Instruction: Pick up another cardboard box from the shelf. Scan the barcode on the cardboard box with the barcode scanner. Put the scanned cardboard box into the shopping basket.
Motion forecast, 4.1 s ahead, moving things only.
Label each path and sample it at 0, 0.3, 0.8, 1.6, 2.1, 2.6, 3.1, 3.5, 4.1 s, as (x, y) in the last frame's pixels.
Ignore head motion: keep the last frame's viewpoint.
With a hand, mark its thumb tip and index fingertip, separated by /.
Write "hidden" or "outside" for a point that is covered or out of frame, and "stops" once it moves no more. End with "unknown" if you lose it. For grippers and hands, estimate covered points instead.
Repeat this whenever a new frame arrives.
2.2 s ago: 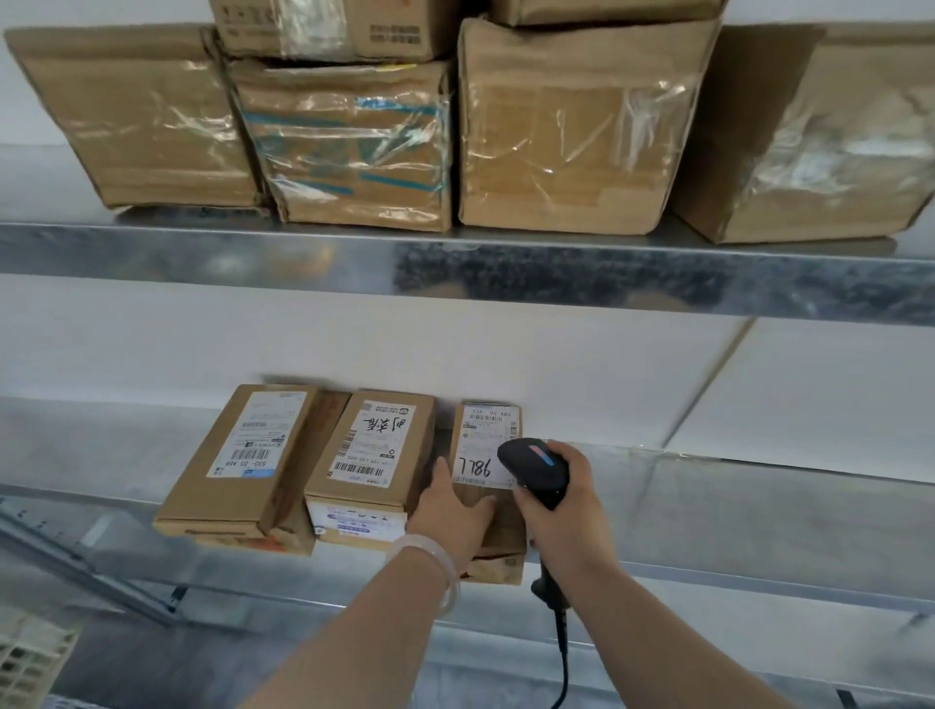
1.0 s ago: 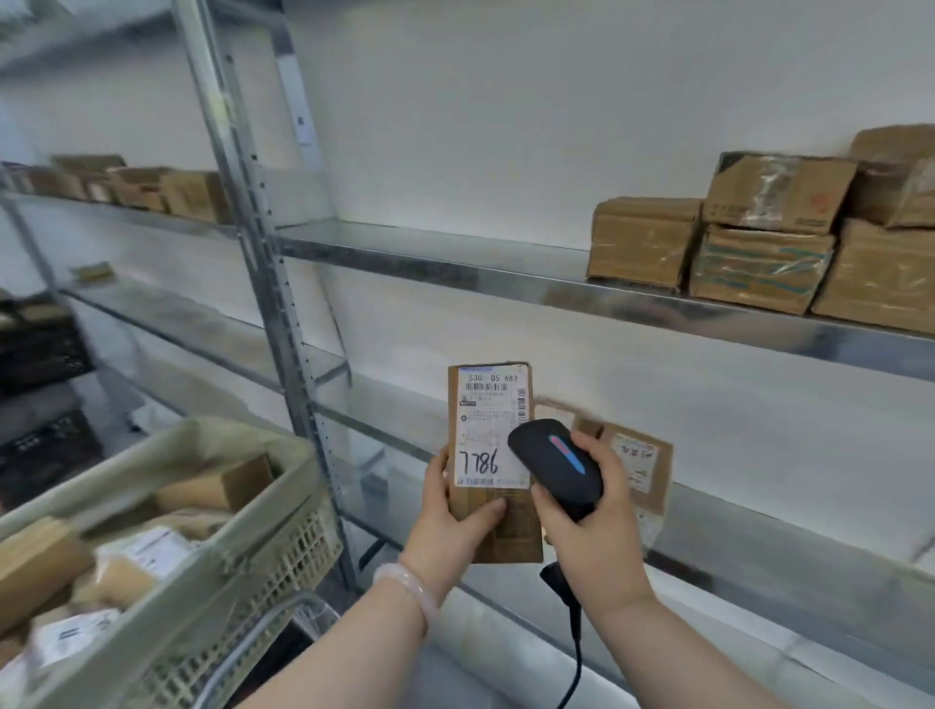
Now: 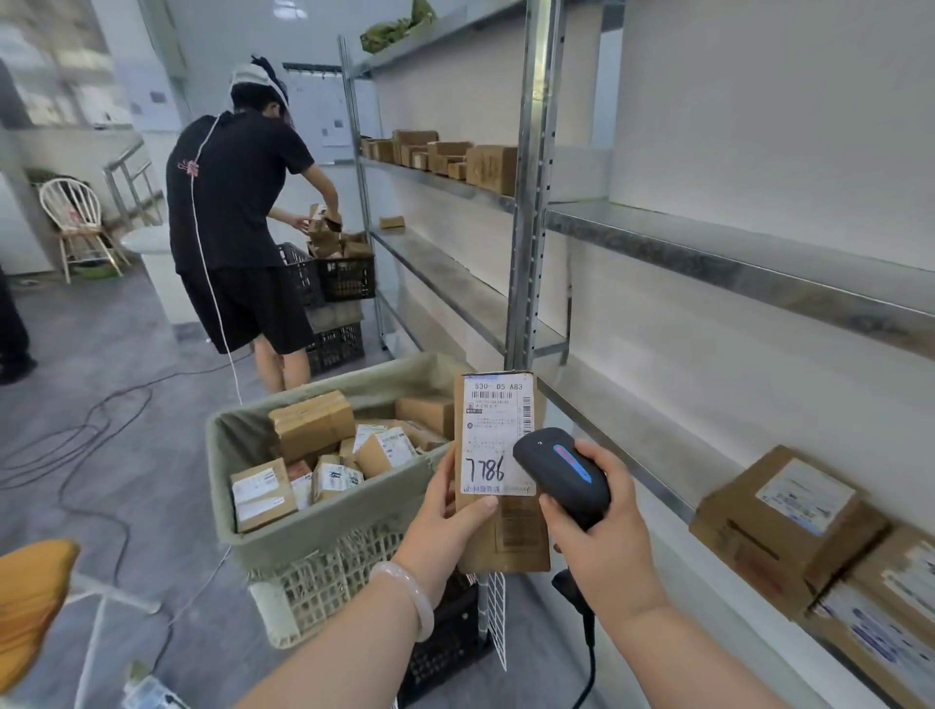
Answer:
black barcode scanner: (567, 479) (576, 486) (565, 498) (583, 505) (479, 443) (395, 383) (450, 360) (620, 400) outside
narrow cardboard box marked 7786: (500, 468) (496, 479) (476, 491) (470, 502) (426, 466) (385, 412) (367, 410) stops
left hand: (505, 501)/(469, 443) (508, 513)/(465, 457) (489, 529)/(449, 475) (486, 532)/(446, 486) (425, 466)/(396, 444) (363, 400)/(353, 389) (428, 374)/(414, 346) (584, 404)/(582, 350) outside
right hand: (542, 501)/(572, 448) (550, 511)/(580, 456) (542, 531)/(563, 463) (560, 534)/(582, 474) (460, 460)/(480, 420) (382, 393)/(397, 366) (435, 373)/(452, 341) (598, 409)/(628, 376) outside

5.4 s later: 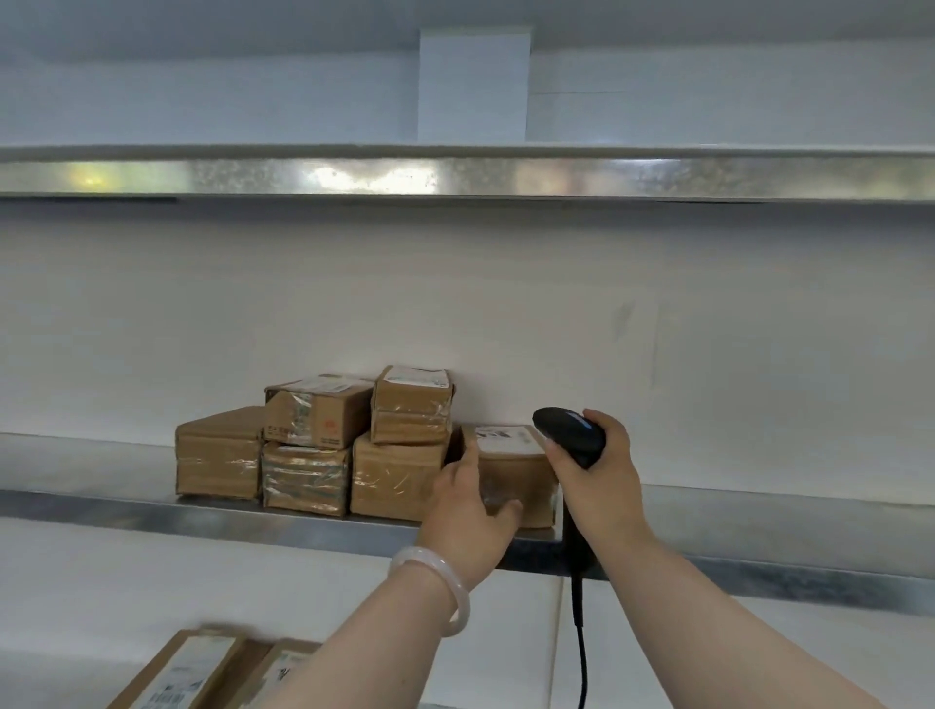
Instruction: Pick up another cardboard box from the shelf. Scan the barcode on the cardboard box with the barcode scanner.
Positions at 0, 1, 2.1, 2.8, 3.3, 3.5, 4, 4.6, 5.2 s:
black barcode scanner: (573, 440) (687, 432) outside hidden hidden hidden hidden outside outside
cardboard box with scribbled-out label: (510, 474) (602, 423) outside outside hidden hidden hidden outside outside
left hand: (518, 496)/(479, 432) (572, 438)/(574, 404) outside unknown
right hand: (548, 436)/(583, 408) (651, 450)/(700, 398) outside unknown

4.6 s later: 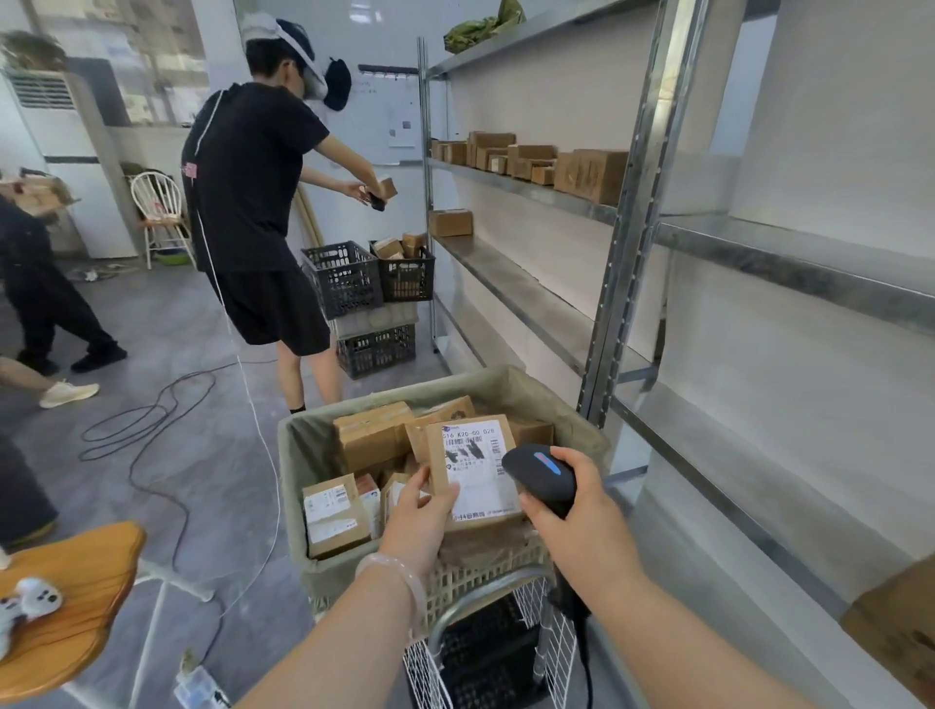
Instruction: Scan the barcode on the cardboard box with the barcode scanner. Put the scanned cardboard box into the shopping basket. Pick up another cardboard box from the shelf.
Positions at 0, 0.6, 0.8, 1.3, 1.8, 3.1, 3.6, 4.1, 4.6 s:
black barcode scanner: (544, 481) (508, 402) (462, 399) (453, 389) (668, 438) outside outside outside outside
cardboard box with scribbled-out label: (475, 475) (451, 452) (412, 456) (367, 463) stops
left hand: (454, 482)/(434, 462) (455, 423)/(437, 420) (410, 419)/(392, 421) (413, 403)/(391, 382) (618, 435)/(614, 386) outside outside outside outside
right hand: (522, 495)/(547, 451) (498, 414)/(506, 384) (451, 411)/(460, 380) (440, 406)/(454, 370) (640, 451)/(675, 416) outside outside outside outside

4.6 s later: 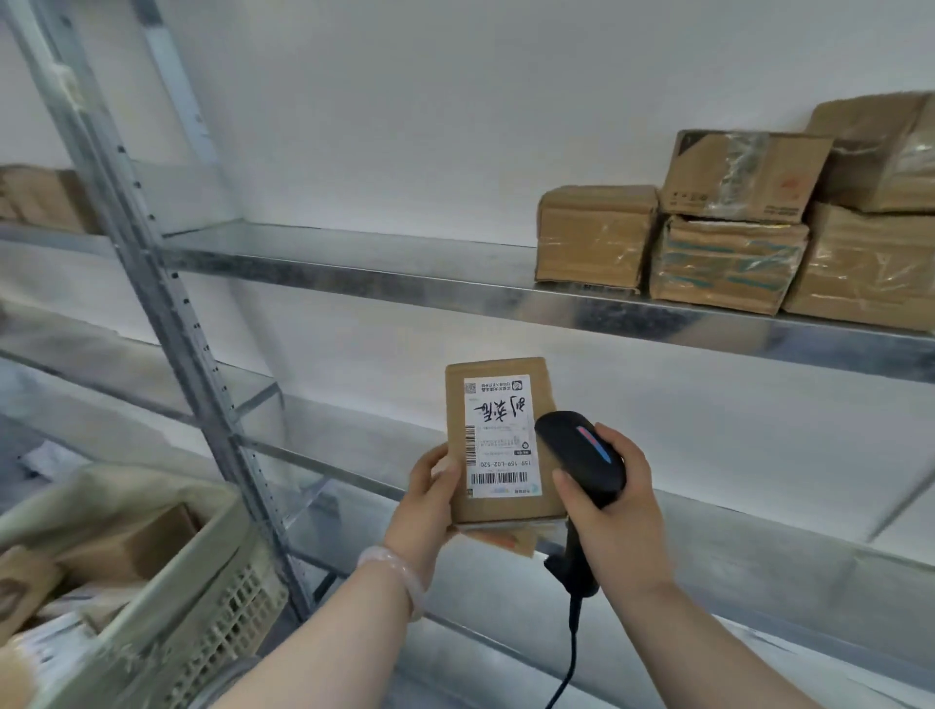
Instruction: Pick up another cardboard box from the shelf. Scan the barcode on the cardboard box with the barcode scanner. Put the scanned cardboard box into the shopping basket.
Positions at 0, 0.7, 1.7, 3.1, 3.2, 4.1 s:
black barcode scanner: (584, 460) (261, 478) (114, 584) (26, 523) (32, 513) (398, 433)
cardboard box with handwritten label and purple-printed sticker: (503, 443) (192, 489) outside (28, 588) (55, 583) (55, 583)
left hand: (457, 458)/(456, 448) (134, 571)/(108, 520) outside outside outside (351, 439)/(330, 369)
right hand: (557, 477)/(588, 435) (232, 512)/(255, 450) (79, 632)/(86, 556) outside/(23, 494) (7, 539)/(25, 486) (374, 451)/(400, 399)

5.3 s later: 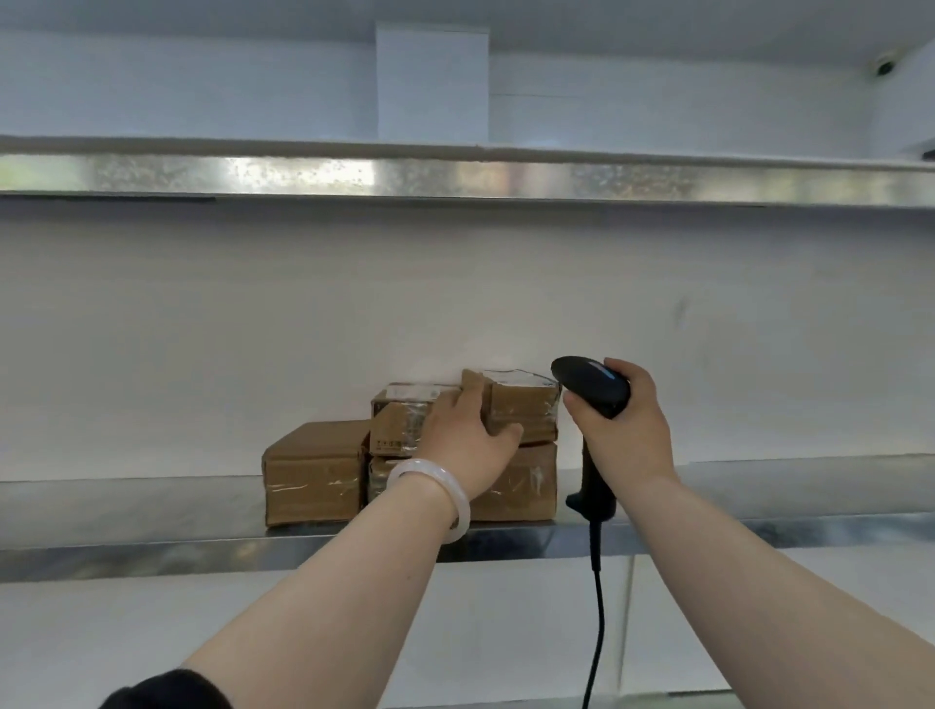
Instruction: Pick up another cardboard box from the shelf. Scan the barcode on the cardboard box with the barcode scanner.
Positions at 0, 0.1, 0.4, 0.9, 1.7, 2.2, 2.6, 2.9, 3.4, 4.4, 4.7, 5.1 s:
black barcode scanner: (595, 390) (590, 380) (577, 375) (646, 396) (402, 667) outside outside outside outside outside outside hidden
small taped cardboard box with white label: (516, 406) (519, 405) (527, 403) (576, 402) (254, 699) outside outside hidden hidden hidden hidden hidden
left hand: (517, 418)/(484, 368) (517, 412)/(486, 366) (520, 405)/(488, 365) (546, 396)/(544, 380) outside outside unknown
right hand: (567, 392)/(603, 362) (564, 382)/(599, 352) (556, 375)/(584, 346) (612, 407)/(660, 368) outside/(404, 621) outside outside unknown

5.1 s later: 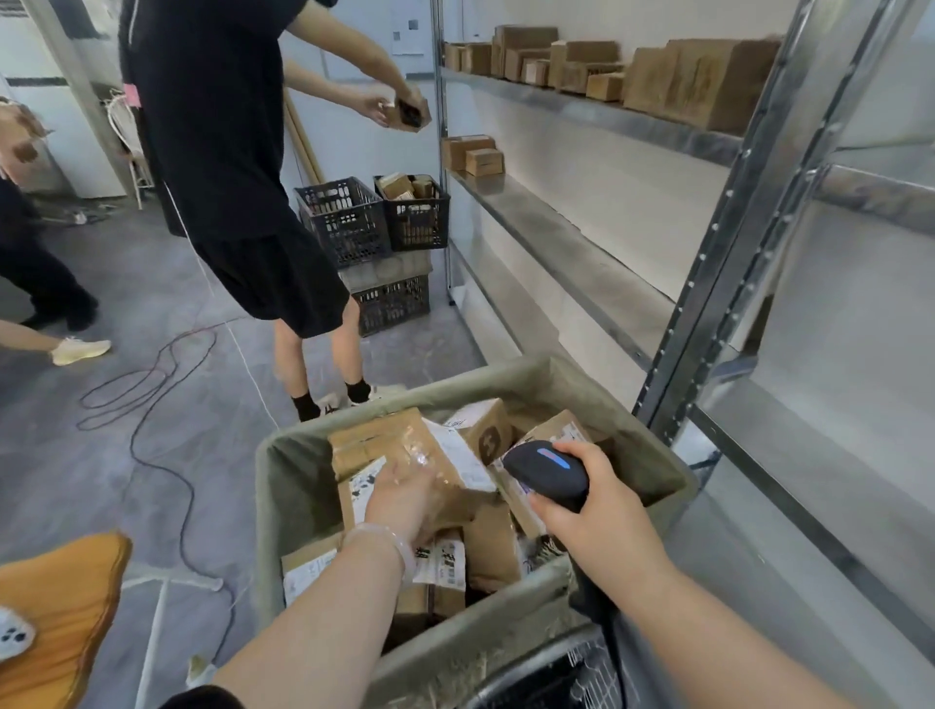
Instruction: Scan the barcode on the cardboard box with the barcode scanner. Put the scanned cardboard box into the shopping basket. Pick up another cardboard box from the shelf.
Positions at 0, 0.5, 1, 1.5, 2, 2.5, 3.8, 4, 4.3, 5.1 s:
black barcode scanner: (549, 477) (608, 491) outside hidden outside outside outside outside outside (489, 651)
small taped cardboard box with white label: (443, 468) (453, 503) (465, 540) stops
flat cardboard box with white and blue label: outside outside outside outside outside outside outside (720, 656) (553, 586) (379, 528)
left hand: (429, 459)/(399, 451) (492, 442)/(455, 402) outside outside outside outside outside outside/(654, 675) (518, 674)/(469, 598) (353, 577)/(326, 531)
right hand: (527, 499)/(551, 451) (580, 508)/(612, 460) outside unknown

